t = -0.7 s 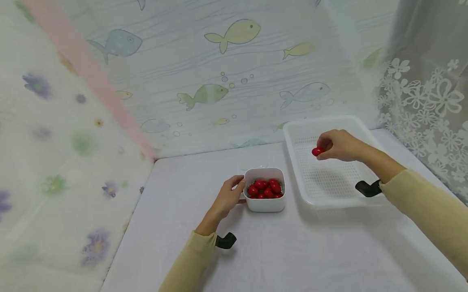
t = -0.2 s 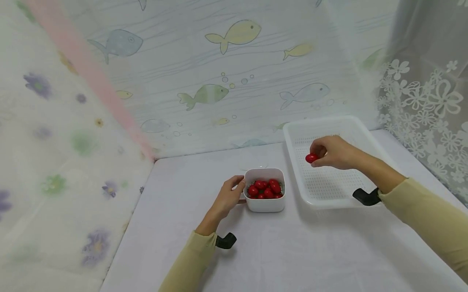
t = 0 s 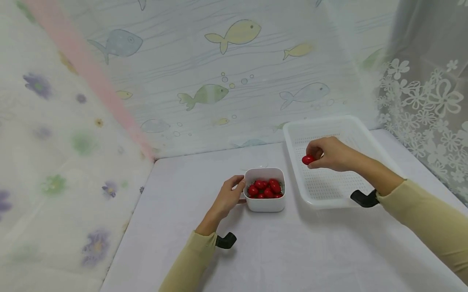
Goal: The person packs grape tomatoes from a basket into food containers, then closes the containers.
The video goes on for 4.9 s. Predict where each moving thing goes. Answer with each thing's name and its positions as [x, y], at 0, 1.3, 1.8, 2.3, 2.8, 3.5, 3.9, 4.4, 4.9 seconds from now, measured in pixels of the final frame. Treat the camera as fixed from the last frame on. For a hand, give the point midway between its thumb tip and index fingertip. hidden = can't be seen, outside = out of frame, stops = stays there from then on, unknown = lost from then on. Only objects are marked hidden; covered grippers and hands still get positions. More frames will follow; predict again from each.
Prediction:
red oval grape tomato: [308, 160] [269, 181] [255, 189] [252, 194] stops
right hand: [306, 163] [267, 184] [255, 190] [254, 193] [263, 185] [306, 151] [321, 134] [329, 135] [328, 146]

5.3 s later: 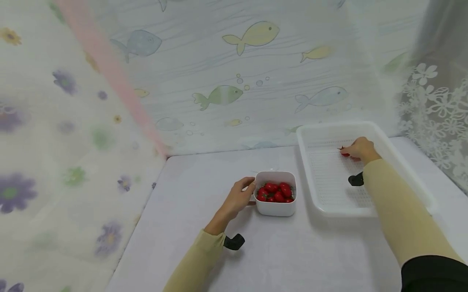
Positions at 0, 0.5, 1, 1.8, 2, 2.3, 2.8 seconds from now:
red grape tomato with green stem: [345, 152] [343, 147] [332, 146] [315, 154] [306, 160] [293, 169] [276, 179]
right hand: [343, 153] [342, 147] [331, 148] [314, 157] [305, 163] [291, 172] [275, 181]

